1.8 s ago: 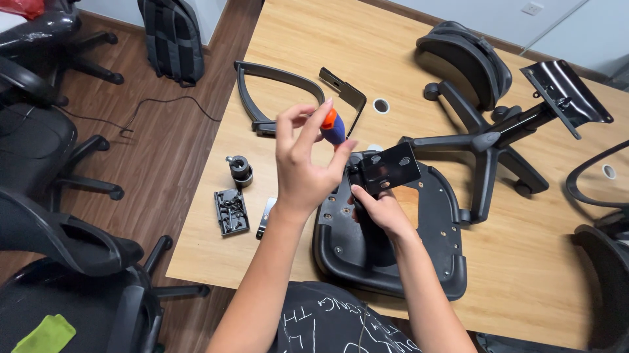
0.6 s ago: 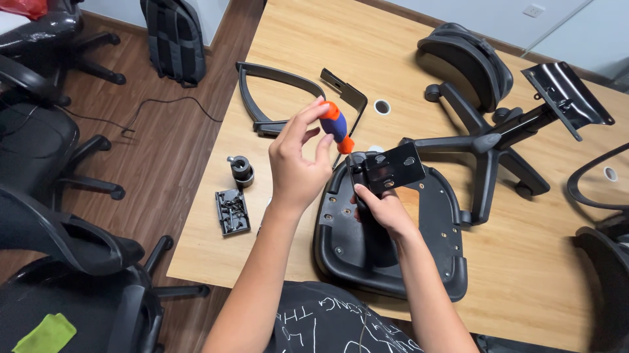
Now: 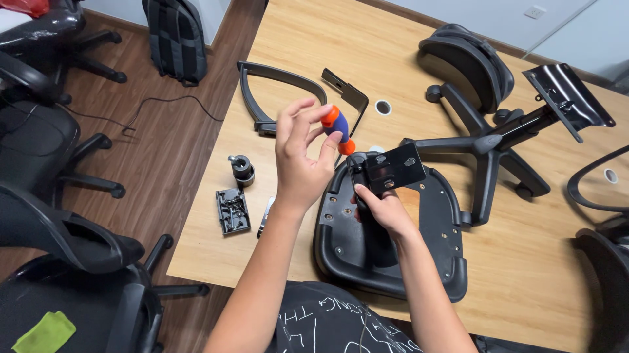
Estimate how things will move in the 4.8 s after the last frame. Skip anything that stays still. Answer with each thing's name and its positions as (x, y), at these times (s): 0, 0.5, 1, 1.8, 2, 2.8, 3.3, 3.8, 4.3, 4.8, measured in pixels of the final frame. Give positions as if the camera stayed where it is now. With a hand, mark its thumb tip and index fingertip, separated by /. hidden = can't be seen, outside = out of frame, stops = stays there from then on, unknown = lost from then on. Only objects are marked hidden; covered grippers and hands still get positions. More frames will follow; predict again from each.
left hand: (337, 133)/(328, 107) (343, 138)/(325, 108) (357, 146)/(329, 114) (350, 142)/(321, 125) (345, 137)/(316, 125) (355, 146)/(332, 118) (352, 146)/(331, 121) (356, 147)/(339, 113) (348, 143)/(342, 110) (336, 140)/(330, 103)

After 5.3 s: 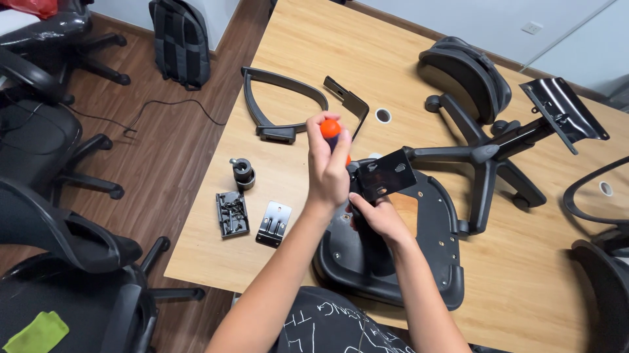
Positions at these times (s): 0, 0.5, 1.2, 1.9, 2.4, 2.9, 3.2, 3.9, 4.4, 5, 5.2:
orange and blue screwdriver: (333, 138) (330, 136) (317, 147) (204, 199) (220, 197) (228, 213) (235, 208) (254, 175) (309, 178) (334, 175) (336, 176)
black armrest with metal plate: (370, 208) (372, 207) (374, 205) (325, 194) (314, 192) (314, 191) (315, 190) (324, 191) (342, 189) (357, 187) (361, 188)
left hand: (343, 130)/(338, 120) (352, 116)/(345, 140) (314, 113)/(315, 129) (212, 172)/(206, 178) (228, 196)/(225, 191) (241, 204)/(241, 195) (248, 200)/(246, 191) (279, 170)/(280, 169) (330, 183)/(332, 172) (349, 181)/(342, 171) (352, 182)/(348, 169)
right hand: (351, 195)/(350, 203) (354, 195)/(355, 209) (361, 189)/(358, 196) (318, 177)/(314, 187) (307, 177)/(306, 189) (307, 177)/(305, 190) (309, 176)/(306, 186) (320, 187)/(314, 188) (329, 195)/(328, 181) (341, 190)/(341, 175) (343, 191)/(342, 177)

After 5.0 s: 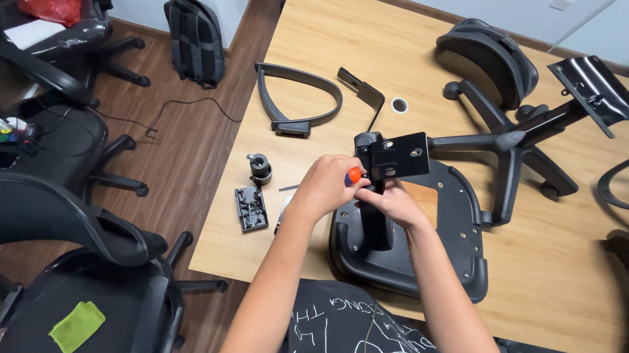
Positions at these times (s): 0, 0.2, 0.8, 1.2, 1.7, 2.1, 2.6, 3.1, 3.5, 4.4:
orange and blue screwdriver: (350, 178) (353, 179) (355, 173) (353, 175) (359, 172) (352, 175) (314, 140) (318, 140) (331, 139) (347, 121)
left hand: (366, 183)/(358, 174) (368, 185)/(364, 172) (371, 177)/(371, 169) (377, 178)/(380, 164) (383, 175)/(384, 168) (370, 184)/(387, 158) (301, 105)/(306, 96) (310, 107)/(316, 99) (331, 103)/(331, 100) (367, 111)/(340, 82)
right hand: (358, 192)/(358, 177) (360, 194)/(359, 179) (369, 188)/(366, 174) (398, 157)/(363, 178) (405, 155)/(369, 177) (407, 155)/(370, 175) (397, 155)/(362, 181) (392, 156)/(358, 185) (388, 159)/(355, 181) (383, 161)/(354, 187)

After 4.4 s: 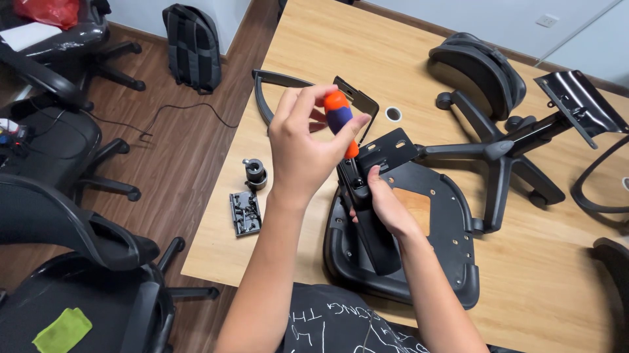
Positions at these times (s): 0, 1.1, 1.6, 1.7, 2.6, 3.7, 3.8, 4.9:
orange and blue screwdriver: (343, 125) (350, 126) (358, 125) (349, 129) (345, 126) stops
left hand: (362, 116)/(337, 87) (354, 130)/(348, 79) (375, 135)/(366, 91) (371, 128)/(353, 100) (376, 126)/(341, 97) (367, 131)/(342, 93) (361, 129)/(340, 93) (367, 129)/(349, 91)

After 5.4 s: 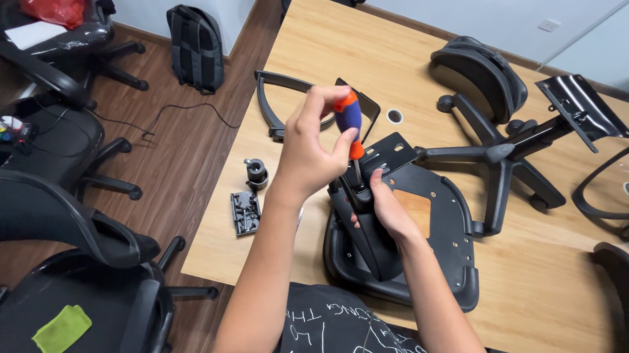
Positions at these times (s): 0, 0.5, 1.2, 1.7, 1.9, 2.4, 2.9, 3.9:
orange and blue screwdriver: (350, 124) (359, 130) (354, 128) (352, 123) (354, 126) (356, 126) (344, 123) (329, 129)
left hand: (358, 132)/(344, 97) (385, 147)/(361, 94) (358, 141)/(359, 97) (366, 125)/(353, 86) (366, 131)/(358, 90) (358, 133)/(360, 92) (353, 123)/(345, 89) (343, 95)/(344, 124)
right hand: (380, 168)/(350, 195) (378, 168)/(347, 184) (375, 168)/(344, 189) (376, 167)/(344, 189) (375, 169)/(345, 189) (374, 168)/(344, 195) (375, 169)/(344, 192) (365, 171)/(339, 202)

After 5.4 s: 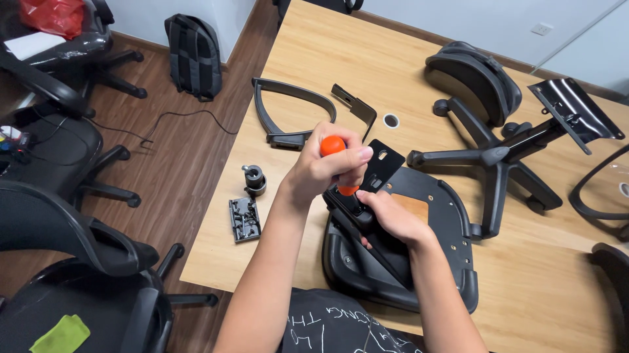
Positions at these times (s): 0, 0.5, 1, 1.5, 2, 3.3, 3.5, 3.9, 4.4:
orange and blue screwdriver: (339, 164) (347, 164) (338, 159) (268, 154) (276, 159) (270, 163) (268, 162) (271, 158) (284, 147)
black armrest with metal plate: (360, 220) (362, 224) (368, 213) (380, 195) (400, 190) (397, 170) (394, 162) (388, 149) (388, 142)
left hand: (366, 153)/(345, 169) (376, 155)/(356, 173) (358, 138)/(343, 161) (235, 116)/(242, 140) (247, 121)/(252, 143) (271, 160)/(261, 137) (270, 160)/(260, 137) (271, 157)/(261, 135) (283, 146)/(276, 126)
right hand: (361, 193)/(357, 221) (362, 195)/(355, 217) (369, 181)/(354, 202) (398, 178)/(385, 151) (435, 168)/(417, 139) (425, 144)/(400, 150) (422, 139)/(399, 141) (413, 134)/(394, 132) (411, 135)/(394, 131)

